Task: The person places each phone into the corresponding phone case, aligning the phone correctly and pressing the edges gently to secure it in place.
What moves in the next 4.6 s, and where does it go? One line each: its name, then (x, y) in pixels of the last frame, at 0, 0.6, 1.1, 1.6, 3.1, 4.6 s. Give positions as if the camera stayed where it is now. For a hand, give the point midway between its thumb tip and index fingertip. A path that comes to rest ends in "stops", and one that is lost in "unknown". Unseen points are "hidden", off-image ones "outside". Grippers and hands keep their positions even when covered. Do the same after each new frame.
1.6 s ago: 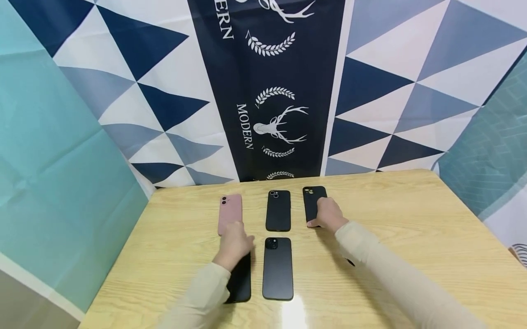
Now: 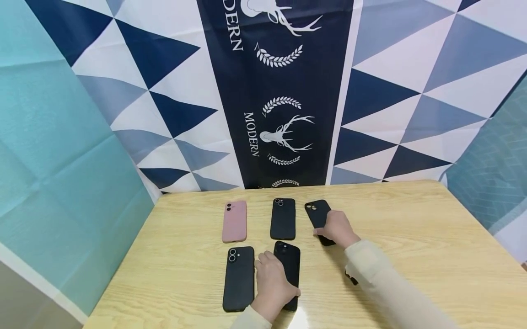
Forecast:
dark gray smartphone: (287, 273) (286, 279) (287, 283) (286, 284) (281, 257) (284, 256)
black phone case: (321, 222) (325, 223) (327, 225) (327, 230) (307, 239) (291, 254)
left hand: (294, 275) (291, 278) (290, 272) (286, 276) (275, 253) (281, 251)
right hand: (330, 230) (338, 230) (341, 225) (347, 228) (326, 240) (313, 252)

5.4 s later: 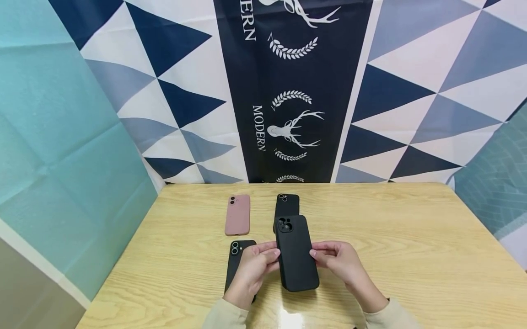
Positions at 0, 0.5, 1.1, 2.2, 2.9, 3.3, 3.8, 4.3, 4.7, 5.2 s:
dark gray smartphone: (293, 254) (298, 255) (297, 252) (299, 239) (297, 242) (296, 237) (302, 242) (301, 246) (297, 253) (294, 253)
black phone case: (297, 253) (300, 255) (298, 252) (299, 239) (297, 242) (296, 237) (302, 242) (301, 246) (297, 253) (294, 253)
left hand: (289, 248) (295, 248) (293, 244) (298, 249) (298, 261) (296, 259) (300, 263) (300, 252) (293, 242) (291, 242)
right hand: (320, 251) (320, 253) (314, 262) (315, 262) (314, 264) (317, 245) (322, 240) (321, 242) (316, 248) (313, 248)

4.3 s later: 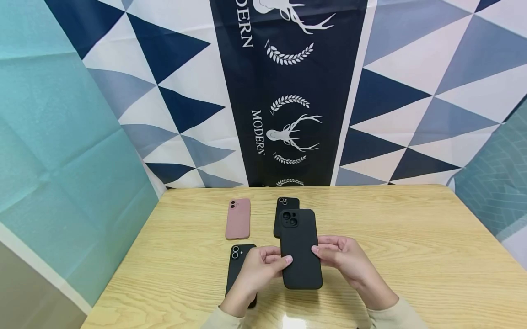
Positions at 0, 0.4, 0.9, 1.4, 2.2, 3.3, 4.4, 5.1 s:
dark gray smartphone: (301, 249) (296, 255) (294, 256) (295, 261) (296, 266) (295, 268) (298, 277) (296, 277)
black phone case: (301, 249) (296, 255) (294, 256) (295, 261) (296, 266) (295, 268) (298, 277) (296, 277)
left hand: (299, 255) (292, 245) (290, 244) (292, 249) (294, 244) (294, 246) (295, 238) (292, 236)
right hand: (321, 244) (315, 251) (312, 250) (316, 239) (317, 245) (318, 234) (317, 240) (315, 244)

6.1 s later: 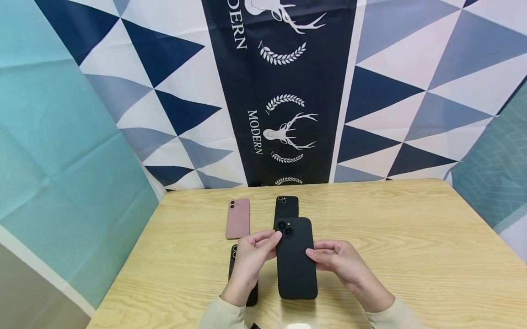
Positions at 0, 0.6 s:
left hand: (289, 233) (290, 252)

